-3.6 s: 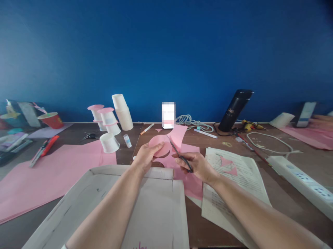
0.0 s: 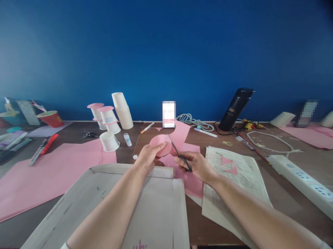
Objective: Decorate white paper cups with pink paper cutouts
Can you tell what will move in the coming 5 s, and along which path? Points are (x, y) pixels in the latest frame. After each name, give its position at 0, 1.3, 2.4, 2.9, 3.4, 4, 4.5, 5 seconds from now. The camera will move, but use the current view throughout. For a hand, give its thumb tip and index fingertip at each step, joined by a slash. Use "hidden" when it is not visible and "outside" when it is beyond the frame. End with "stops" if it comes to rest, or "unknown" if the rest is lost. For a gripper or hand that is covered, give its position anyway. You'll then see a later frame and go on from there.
curved pink paper offcut: (181, 133) (182, 135) (182, 134) (183, 136) (186, 138) stops

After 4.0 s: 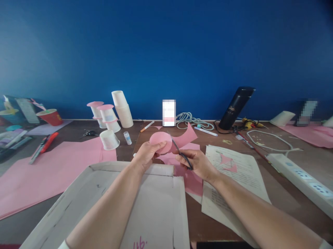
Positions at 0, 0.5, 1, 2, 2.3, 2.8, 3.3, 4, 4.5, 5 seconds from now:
curved pink paper offcut: (186, 136) (187, 137) (187, 139) (179, 138) (183, 141) (185, 143) (185, 144) (185, 144) (185, 145) (179, 146)

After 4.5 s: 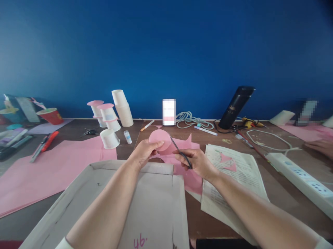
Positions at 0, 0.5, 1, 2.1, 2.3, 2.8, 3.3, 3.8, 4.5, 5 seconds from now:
pink paper circle: (160, 140) (160, 141) (169, 145) (161, 138) stops
black-handled scissors: (180, 152) (182, 152) (188, 146) (179, 149) stops
curved pink paper offcut: (185, 144) (179, 145) hidden hidden hidden hidden hidden hidden hidden hidden
left hand: (165, 142)/(163, 144) (165, 142)/(165, 144) (173, 152)/(172, 153) (164, 137)/(163, 136) (164, 138)/(164, 137) (166, 138)/(166, 137) stops
right hand: (175, 156)/(172, 154) (176, 153)/(174, 152) (181, 150)/(180, 142) (175, 152)/(171, 145) (175, 153)/(171, 146) (175, 154)/(171, 148) stops

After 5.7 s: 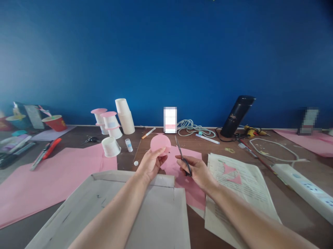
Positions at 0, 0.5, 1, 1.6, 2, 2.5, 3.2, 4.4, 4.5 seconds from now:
pink paper circle: (160, 145) (160, 143) (161, 144) (161, 144) (160, 142) (166, 144) (170, 147) stops
black-handled scissors: (183, 158) (181, 160) (180, 161) (180, 159) (185, 154) (173, 162) (174, 165) (171, 162) (171, 162)
left hand: (166, 148)/(163, 145) (164, 146)/(161, 146) (166, 148)/(162, 146) (166, 148)/(163, 147) (165, 147)/(163, 147) (168, 148)/(168, 150) (171, 149)/(169, 154) (169, 150)/(165, 156) (169, 150)/(166, 156)
right hand: (178, 160)/(175, 156) (177, 162)/(174, 159) (176, 164)/(173, 159) (176, 164)/(173, 160) (181, 158)/(188, 157) (173, 164)/(175, 163) (176, 167)/(171, 163) (174, 127)/(170, 126) (175, 124)/(172, 123)

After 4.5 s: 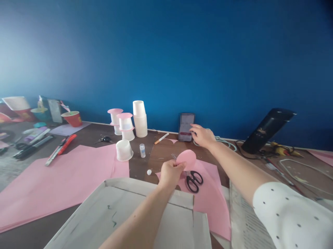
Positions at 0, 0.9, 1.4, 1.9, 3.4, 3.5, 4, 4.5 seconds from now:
pink paper circle: (186, 159) (182, 155) (185, 156) (180, 154) (183, 155) (184, 155) (182, 157) (180, 155)
black-handled scissors: (189, 177) (191, 173) (191, 174) (204, 168) (199, 173) stops
left hand: (188, 163)/(183, 169) (185, 160)/(182, 162) (188, 161)/(185, 160) (184, 159)/(179, 159) (185, 161)/(183, 161) (187, 161)/(183, 162) (187, 160)/(182, 160) (184, 160)/(178, 161)
right hand: (193, 133)/(189, 131) (201, 178)/(197, 170) (195, 179)/(194, 171) (207, 171)/(200, 164) (198, 175)/(193, 169) (198, 175)/(193, 168) (199, 176)/(193, 168) (200, 178)/(193, 168)

